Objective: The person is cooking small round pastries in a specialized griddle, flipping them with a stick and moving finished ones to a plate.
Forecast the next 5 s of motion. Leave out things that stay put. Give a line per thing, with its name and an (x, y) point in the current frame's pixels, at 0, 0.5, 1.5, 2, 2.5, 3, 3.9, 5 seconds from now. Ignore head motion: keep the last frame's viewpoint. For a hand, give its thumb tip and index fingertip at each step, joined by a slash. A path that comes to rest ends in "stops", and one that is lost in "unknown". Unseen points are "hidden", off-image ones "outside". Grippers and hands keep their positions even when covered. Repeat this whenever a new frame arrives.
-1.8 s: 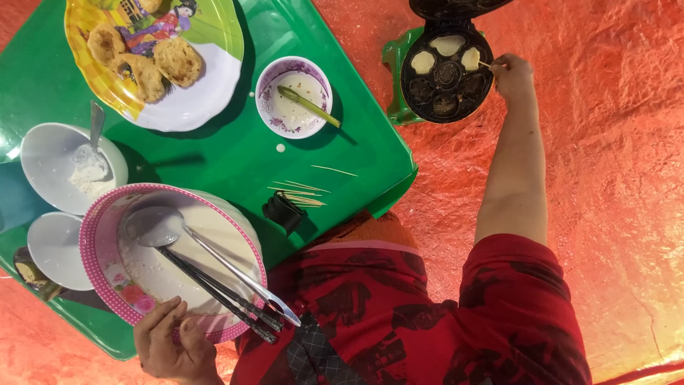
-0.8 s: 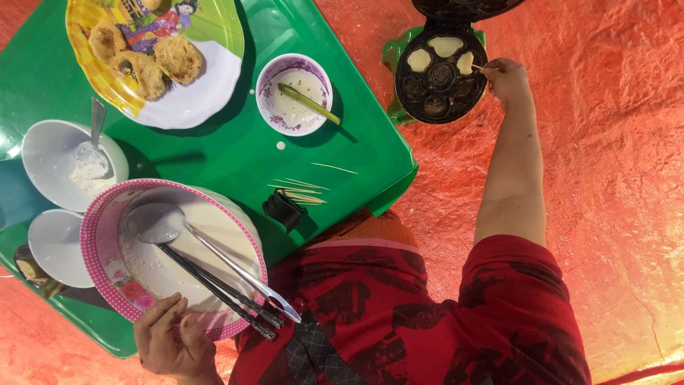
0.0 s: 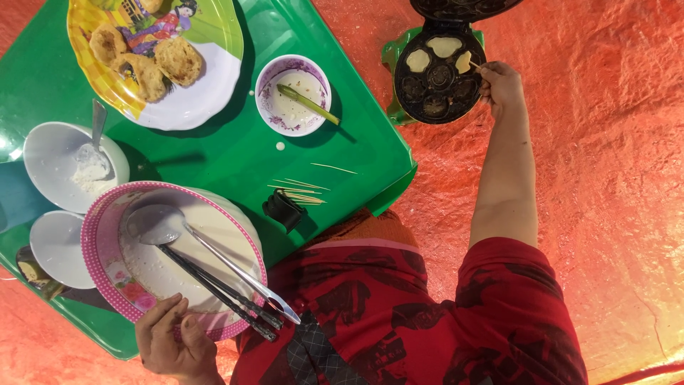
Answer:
right hand: (484, 69)/(480, 70) (482, 77)/(477, 77) (496, 78)/(486, 76) (480, 78)/(473, 79) (484, 64)/(483, 67) (484, 60)/(479, 60) (485, 62)/(480, 61) (475, 72)/(471, 73)

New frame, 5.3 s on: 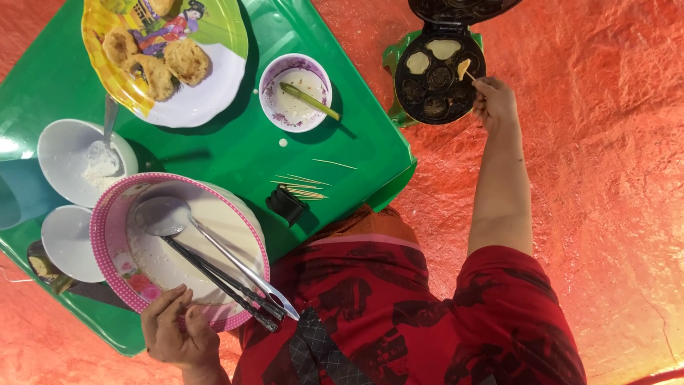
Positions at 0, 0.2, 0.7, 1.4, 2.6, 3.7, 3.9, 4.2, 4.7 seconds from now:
wooden toothpick: (471, 77) (474, 78) (465, 14) (193, 5) outside hidden hidden hidden (465, 45)
small golden pastry: (463, 68) (465, 69) (448, 4) (182, 17) (180, 24) stops
left hand: (190, 308)/(188, 293) (190, 308)/(188, 293) (192, 313)/(188, 299) (163, 344)/(166, 320) (179, 331)/(174, 315) (191, 297)/(187, 289) stops
right hand: (478, 82)/(474, 83) (479, 84)/(476, 86) (471, 23)/(475, 23) outside outside (478, 45)/(477, 47) (474, 47)/(479, 50) (482, 48)/(476, 50) (472, 48)/(472, 51)

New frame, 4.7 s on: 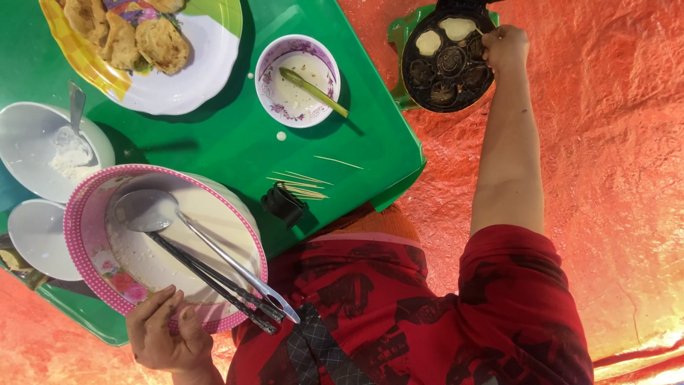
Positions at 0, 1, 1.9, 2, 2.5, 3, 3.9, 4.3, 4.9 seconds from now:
wooden toothpick: (480, 32) (472, 33) (468, 37) stops
right hand: (488, 37)/(487, 40) (482, 38)/(482, 44) (477, 40)/(478, 48) (478, 41)/(476, 48) (477, 41)/(478, 48) (479, 34)/(480, 35) (477, 32)/(476, 38) (474, 35)/(473, 39) (472, 37)/(470, 40)

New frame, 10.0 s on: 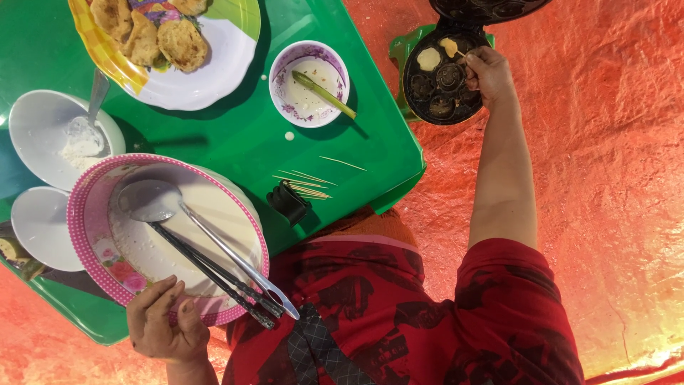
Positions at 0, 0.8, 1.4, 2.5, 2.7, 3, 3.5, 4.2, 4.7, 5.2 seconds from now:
wooden toothpick: (461, 55) (461, 51) (489, 13) hidden hidden hidden hidden hidden hidden hidden
heart-shaped golden pastry: (449, 47) (444, 47) (463, 7) (200, 47) (206, 29) (197, 29) (195, 28) (209, 25) (207, 31) hidden
left hand: (185, 301)/(178, 286) (184, 301)/(178, 286) (184, 308)/(180, 289) (151, 329)/(152, 306) (151, 330)/(152, 307) (150, 332)/(150, 310) (142, 335)/(146, 310) (145, 335)/(145, 312) (146, 336)/(147, 311) (154, 325)/(151, 305)
right hand: (467, 56)/(467, 62) (466, 54)/(467, 57) (497, 17)/(500, 30) (207, 60)/(213, 59) (231, 59)/(228, 49) (218, 60)/(224, 49) (224, 55)/(221, 58) (163, 13)/(165, 6) (149, 26)/(154, 18) (169, 56)/(166, 53)

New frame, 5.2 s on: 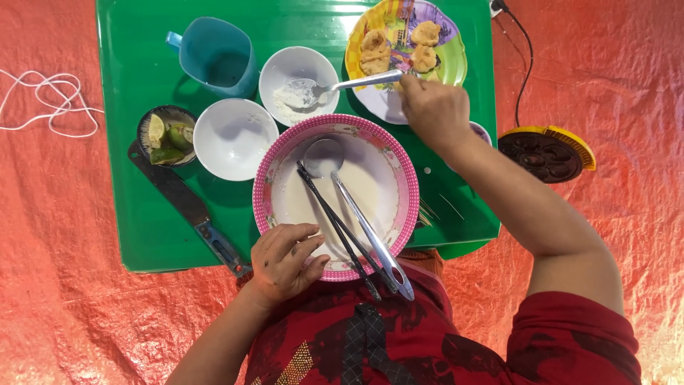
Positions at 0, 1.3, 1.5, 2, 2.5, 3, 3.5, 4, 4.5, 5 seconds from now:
wooden toothpick: hidden (511, 202) (492, 194) (489, 192) (487, 190) (484, 187) stops
left hand: (326, 256)/(322, 240) (339, 251)/(332, 238) (342, 250)/(330, 237) (332, 252)/(322, 238) stops
right hand: (406, 92)/(408, 90) (514, 209)/(516, 208) (500, 201)/(496, 201) (498, 191)/(495, 190) (487, 194)/(487, 192) stops

